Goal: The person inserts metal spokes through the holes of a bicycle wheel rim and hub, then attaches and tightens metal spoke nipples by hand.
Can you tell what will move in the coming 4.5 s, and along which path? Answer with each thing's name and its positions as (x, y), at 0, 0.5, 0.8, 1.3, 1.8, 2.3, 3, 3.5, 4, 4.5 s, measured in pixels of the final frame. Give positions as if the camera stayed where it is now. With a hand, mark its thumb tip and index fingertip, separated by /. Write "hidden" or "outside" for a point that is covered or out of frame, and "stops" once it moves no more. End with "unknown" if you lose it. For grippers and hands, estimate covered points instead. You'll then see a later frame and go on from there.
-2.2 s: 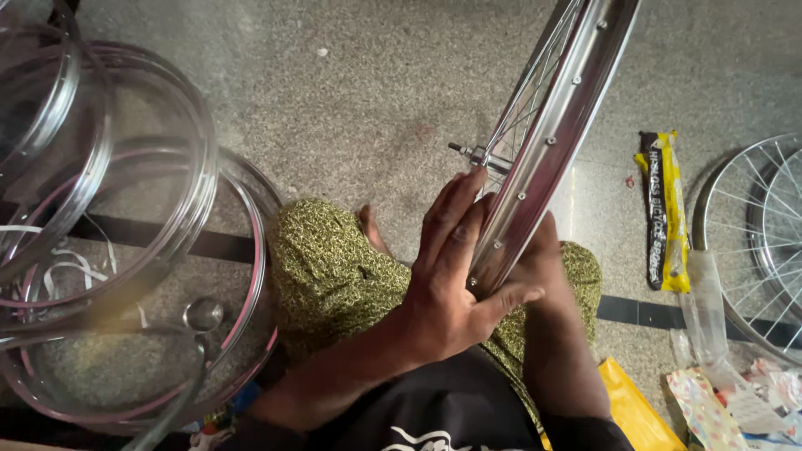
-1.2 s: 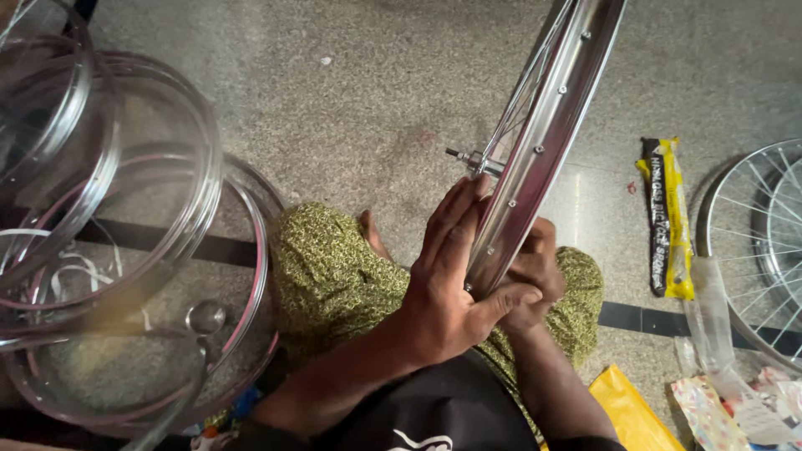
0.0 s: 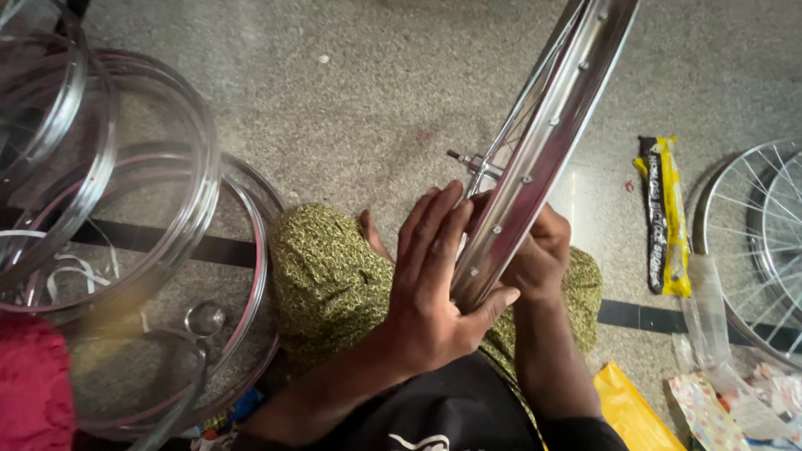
chrome spoked bicycle wheel: (544, 140) (524, 136) (519, 131) (533, 126) (532, 127) (523, 127) (511, 131) (527, 124) (528, 128) (547, 131)
left hand: (514, 297)/(462, 207) (520, 287)/(466, 188) (516, 286)/(460, 187) (517, 303)/(456, 196) (521, 294)/(459, 193) (502, 281)/(454, 199) (506, 278)/(449, 187) (513, 287)/(452, 195) (501, 289)/(452, 211) (516, 284)/(467, 199)
right hand: (515, 227)/(497, 208) (481, 247)/(477, 196) (463, 238)/(477, 203) (493, 258)/(495, 233) (497, 251)/(483, 211) (518, 218)/(528, 206) (472, 198)/(490, 177) (492, 224)/(516, 196) (489, 247)/(496, 232) (494, 254)/(498, 230)

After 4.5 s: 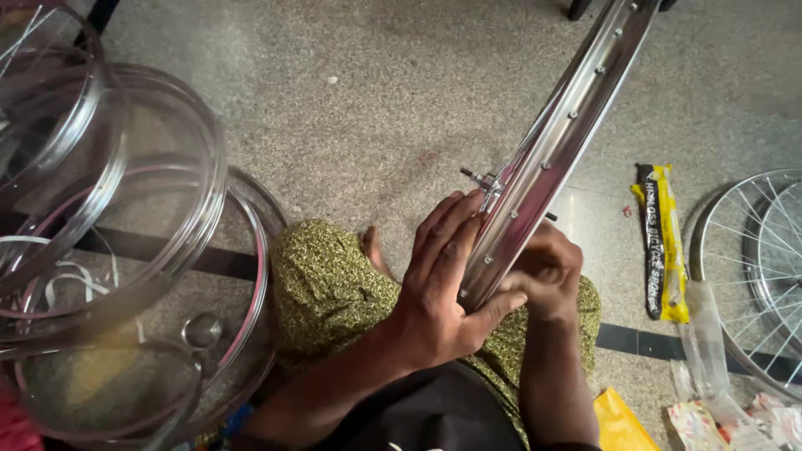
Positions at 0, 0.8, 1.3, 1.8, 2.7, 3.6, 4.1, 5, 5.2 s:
chrome spoked bicycle wheel: (555, 148) (545, 147) (550, 143) (540, 148) (544, 143) (601, 156) (590, 154) stops
left hand: (522, 297)/(475, 212) (520, 289)/(475, 202) (530, 293)/(477, 199) (526, 295)/(470, 203) (541, 270)/(489, 168) (612, 283)/(571, 163) (607, 271)/(555, 157) (577, 281)/(540, 174) (582, 299)/(544, 190)
right hand: (500, 267)/(504, 243) (517, 206)/(506, 186) (485, 211)/(501, 185) (482, 228)/(498, 201) (493, 256)/(508, 243) (567, 240)/(547, 225) (575, 232)/(562, 209) (555, 255)/(549, 236) (537, 236)/(542, 209)

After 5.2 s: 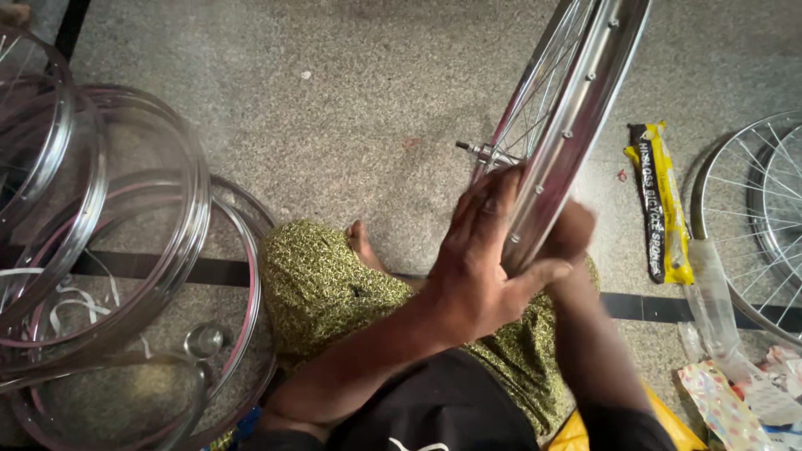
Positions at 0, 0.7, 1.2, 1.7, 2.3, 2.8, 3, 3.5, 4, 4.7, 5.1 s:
chrome spoked bicycle wheel: (564, 128) (553, 136) (571, 129) (553, 128) (552, 126) (537, 135) (523, 136) (527, 128) (542, 123) (546, 125) (553, 122)
left hand: (570, 273)/(520, 166) (518, 287)/(474, 218) (551, 274)/(508, 170) (548, 271)/(498, 167) (538, 277)/(487, 179) (514, 274)/(472, 200) (507, 267)/(461, 178) (530, 256)/(473, 163) (543, 249)/(487, 152) (536, 259)/(485, 168) (534, 259)/(485, 181)
right hand: (522, 214)/(526, 187) (518, 209)/(521, 201) (522, 235)/(522, 183) (520, 243)/(521, 223) (491, 220)/(514, 204) (501, 212)/(500, 200) (496, 236)/(481, 217) (498, 240)/(497, 194) (505, 218)/(504, 204) (513, 228)/(506, 207) (558, 209)/(572, 199)

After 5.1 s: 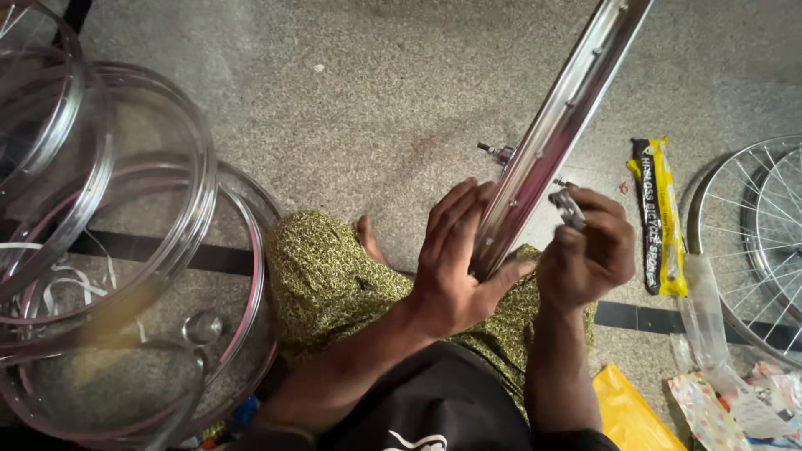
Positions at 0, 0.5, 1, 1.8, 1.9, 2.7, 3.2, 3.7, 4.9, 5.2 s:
chrome spoked bicycle wheel: (554, 132) (546, 127) (563, 126) (584, 127) (594, 126) (587, 130) (602, 133) (605, 139) (560, 133) (562, 133)
left hand: (532, 264)/(486, 186) (542, 250)/(498, 153) (560, 257)/(512, 155) (577, 263)/(532, 161) (583, 262)/(540, 157) (577, 269)/(538, 168) (593, 262)/(553, 156) (616, 253)/(570, 140) (548, 261)/(502, 160) (549, 270)/(504, 167)
right hand: (557, 217)/(570, 208) (519, 226)/(515, 209) (507, 207)/(525, 186) (547, 209)/(558, 196) (528, 200)/(548, 186) (561, 212)/(570, 201) (578, 211)/(566, 183) (595, 200)/(587, 173) (534, 216)/(531, 197) (514, 208)/(533, 194)

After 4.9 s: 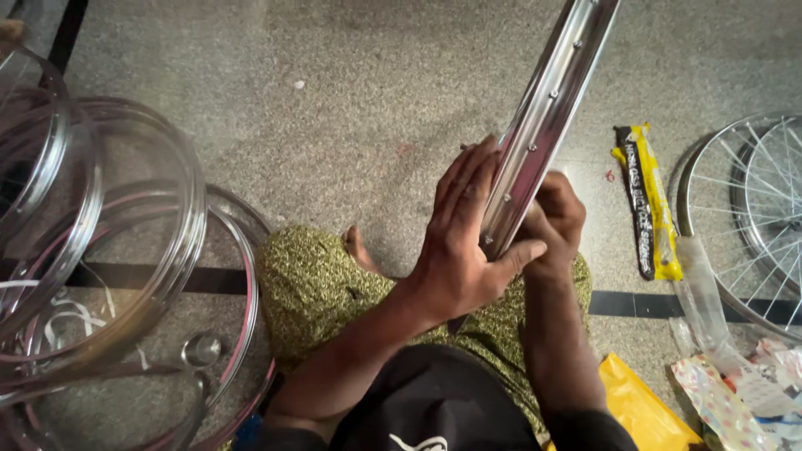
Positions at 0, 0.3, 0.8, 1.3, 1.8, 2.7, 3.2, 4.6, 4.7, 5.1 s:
chrome spoked bicycle wheel: (543, 123) (544, 122) (554, 129) (546, 130) (546, 127) (560, 125) (540, 126) (514, 124) (516, 122) (529, 126)
left hand: (541, 250)/(488, 153) (543, 258)/(490, 160) (543, 269)/(494, 173) (541, 270)/(492, 168) (526, 277)/(483, 198) (550, 258)/(505, 158) (542, 257)/(492, 161) (523, 254)/(463, 163) (521, 260)/(460, 170) (526, 264)/(469, 179)
right hand: (525, 207)/(521, 188) (505, 200)/(523, 185) (532, 235)/(508, 203) (509, 234)/(514, 209) (487, 251)/(486, 226) (535, 207)/(521, 184) (480, 204)/(485, 191) (483, 226)/(498, 212) (488, 233)/(495, 214) (495, 246)/(494, 212)

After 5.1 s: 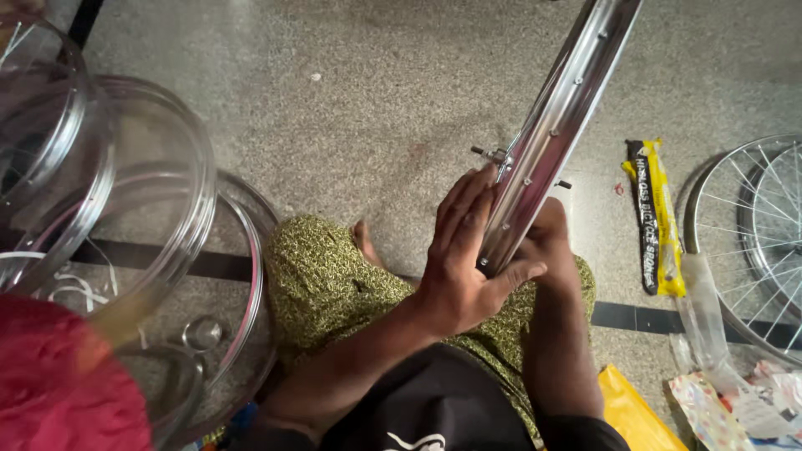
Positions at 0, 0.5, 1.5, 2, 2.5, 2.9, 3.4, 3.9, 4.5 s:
chrome spoked bicycle wheel: (553, 133) (552, 140) (544, 133) (544, 136) (533, 132) (550, 133) stops
left hand: (539, 271)/(488, 182) (533, 267)/(485, 183) (538, 270)/(492, 173) (539, 281)/(486, 180) (527, 271)/(476, 177) (533, 278)/(484, 182) (533, 267)/(490, 178) (527, 258)/(488, 170) (540, 277)/(494, 168)
right hand: (505, 251)/(506, 217) (526, 213)/(520, 198) (507, 247)/(513, 229) (508, 246)/(492, 209) (492, 238)/(502, 203) (504, 242)/(492, 193) (506, 232)/(511, 215) (518, 216)/(506, 195) (495, 241)/(508, 225)

